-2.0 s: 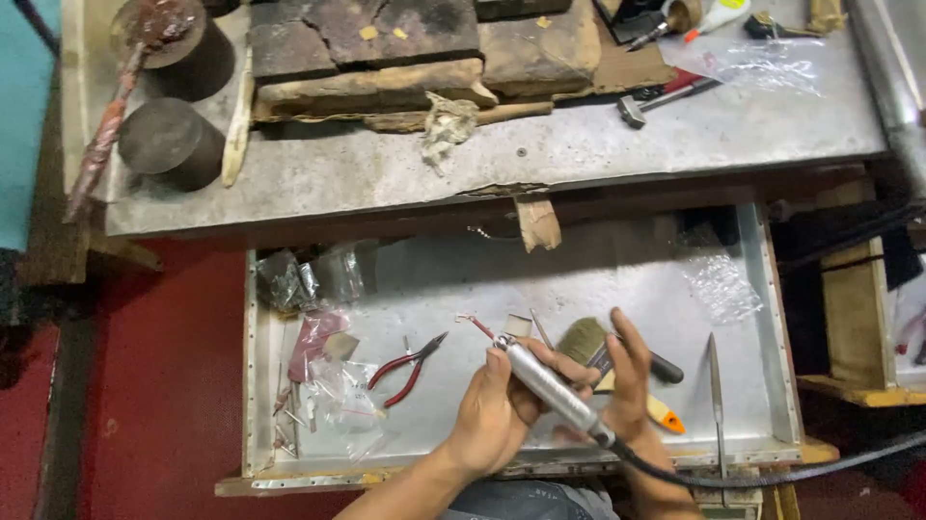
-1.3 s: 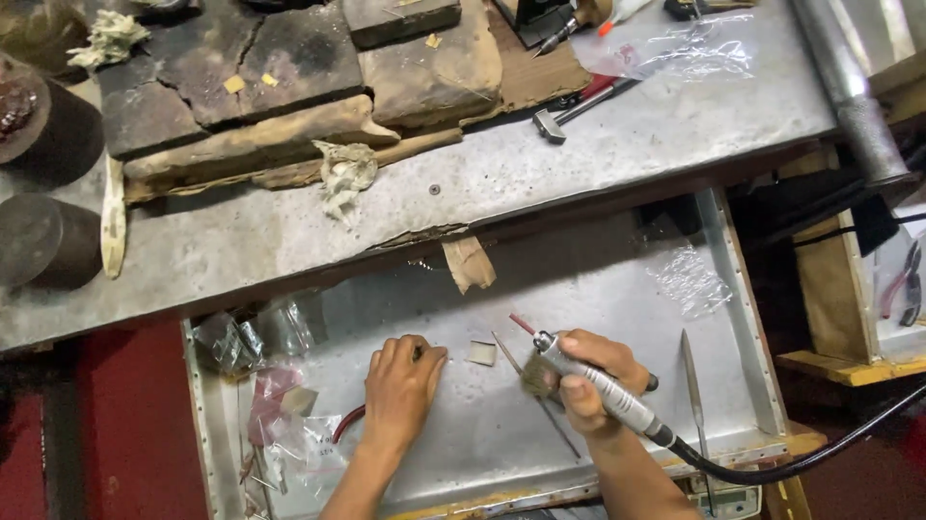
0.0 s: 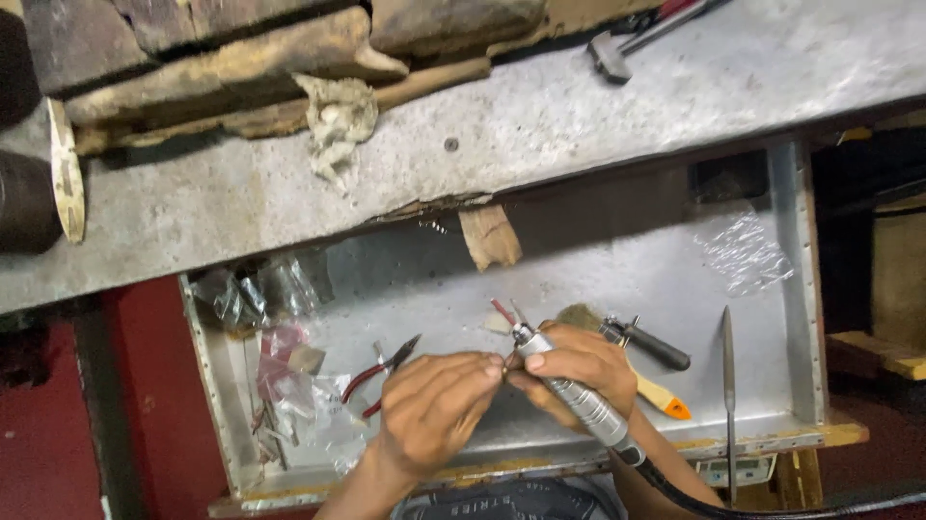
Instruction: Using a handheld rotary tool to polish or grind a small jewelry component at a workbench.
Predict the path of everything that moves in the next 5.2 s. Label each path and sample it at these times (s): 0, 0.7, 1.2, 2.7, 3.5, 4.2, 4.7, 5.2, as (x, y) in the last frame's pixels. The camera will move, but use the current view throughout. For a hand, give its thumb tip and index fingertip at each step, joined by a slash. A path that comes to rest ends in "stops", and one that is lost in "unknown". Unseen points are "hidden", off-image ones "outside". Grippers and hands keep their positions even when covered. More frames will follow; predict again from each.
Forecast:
silver rotary tool handpiece: (573, 389) (572, 411) (569, 385) (583, 380) (550, 363) (548, 357) (549, 357) (542, 360)
small gold jewelry piece: (505, 367) (498, 383) (494, 372) (509, 351) (469, 269) stops
left hand: (503, 378)/(496, 371) (495, 390)/(497, 366) (494, 373)/(495, 361) (505, 352)/(500, 350) (468, 282)/(457, 281) stops
right hand: (514, 376)/(527, 364) (497, 393)/(521, 384) (510, 373)/(524, 361) (518, 374)/(542, 352) (520, 362)/(532, 317) stops

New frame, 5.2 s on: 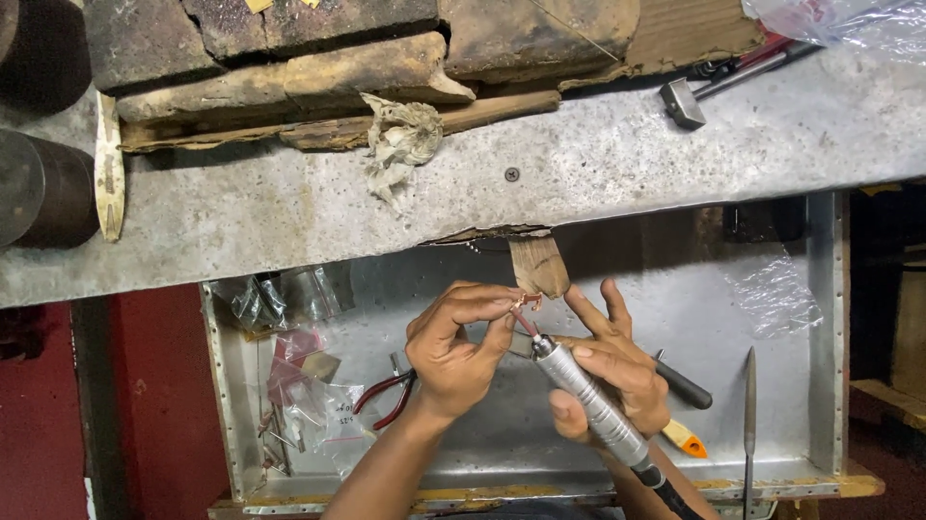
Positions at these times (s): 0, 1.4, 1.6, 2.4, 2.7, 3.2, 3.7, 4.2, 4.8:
silver rotary tool handpiece: (589, 400) (597, 392) (607, 395) (600, 396) (600, 396) (595, 401) (590, 393) stops
right hand: (558, 396)/(579, 355) (557, 389)/(580, 345) (579, 391)/(592, 351) (571, 390)/(584, 352) (574, 390)/(587, 353) (568, 397)/(580, 355) (555, 402)/(578, 350) stops

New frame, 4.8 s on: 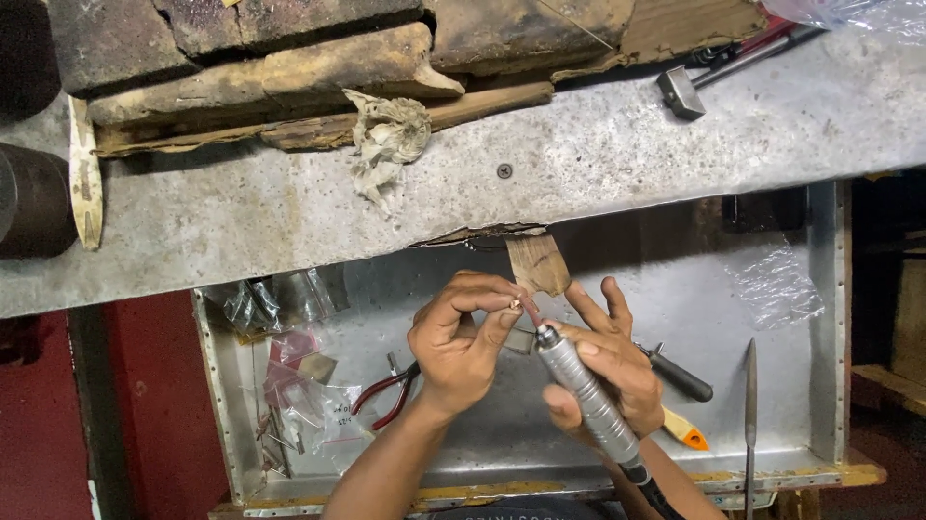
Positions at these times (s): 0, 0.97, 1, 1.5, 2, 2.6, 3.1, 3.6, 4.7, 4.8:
silver rotary tool handpiece: (587, 393) (594, 404) (596, 402) (621, 408) (635, 404) (607, 406) (600, 402) stops
small gold jewelry piece: (517, 303) (527, 304) (526, 305) (535, 356) (563, 378) (526, 301) stops
left hand: (515, 309)/(508, 304) (520, 313)/(515, 307) (521, 312)/(515, 308) (530, 361)/(521, 355) (563, 383)/(551, 366) (518, 314)/(514, 300) (517, 312)/(513, 302) (518, 312)/(513, 301) (511, 316)/(515, 301) (513, 318)/(514, 300)
right hand: (549, 400)/(580, 350) (567, 399)/(585, 355) (568, 398)/(586, 354) (546, 399)/(598, 387) (576, 382)/(611, 379) (572, 405)/(590, 355) (564, 404)/(585, 348) (570, 399)/(586, 349) (563, 409)/(579, 354) (570, 404)/(584, 351)

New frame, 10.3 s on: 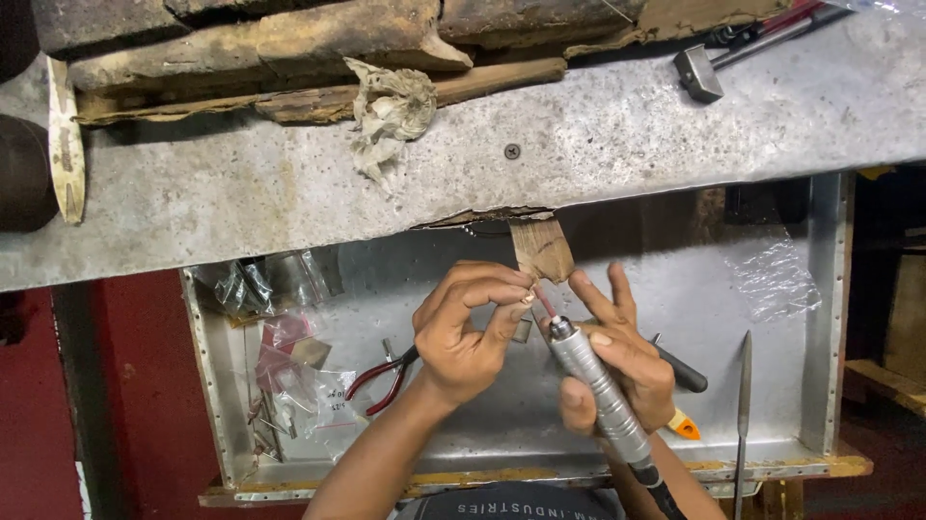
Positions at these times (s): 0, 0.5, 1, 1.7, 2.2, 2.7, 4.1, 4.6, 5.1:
silver rotary tool handpiece: (598, 389) (633, 395) (634, 386) (620, 395) (596, 386) stops
small gold jewelry piece: (530, 296) (558, 348) (561, 352) (547, 357) (520, 290) (524, 286) stops
left hand: (520, 302)/(519, 293) (554, 364)/(549, 343) (556, 358)/(552, 345) (539, 360)/(544, 350) (512, 290)/(519, 284) (516, 285)/(521, 278) (517, 289)/(519, 282) stops
right hand: (569, 384)/(588, 339) (576, 363)/(615, 368) (569, 355)/(613, 358) (560, 365)/(599, 373) (568, 386)/(583, 334) (558, 378)/(583, 341) (564, 385)/(594, 341) stops

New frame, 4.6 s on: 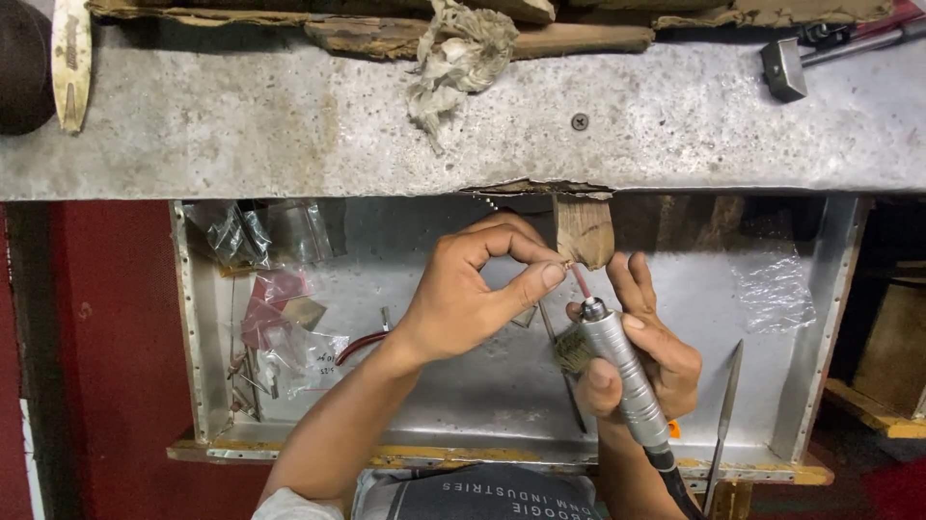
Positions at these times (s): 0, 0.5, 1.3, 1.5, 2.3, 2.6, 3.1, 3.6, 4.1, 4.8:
small gold jewelry piece: (567, 264) (567, 263) (568, 264) (567, 264) (552, 270) (548, 270) stops

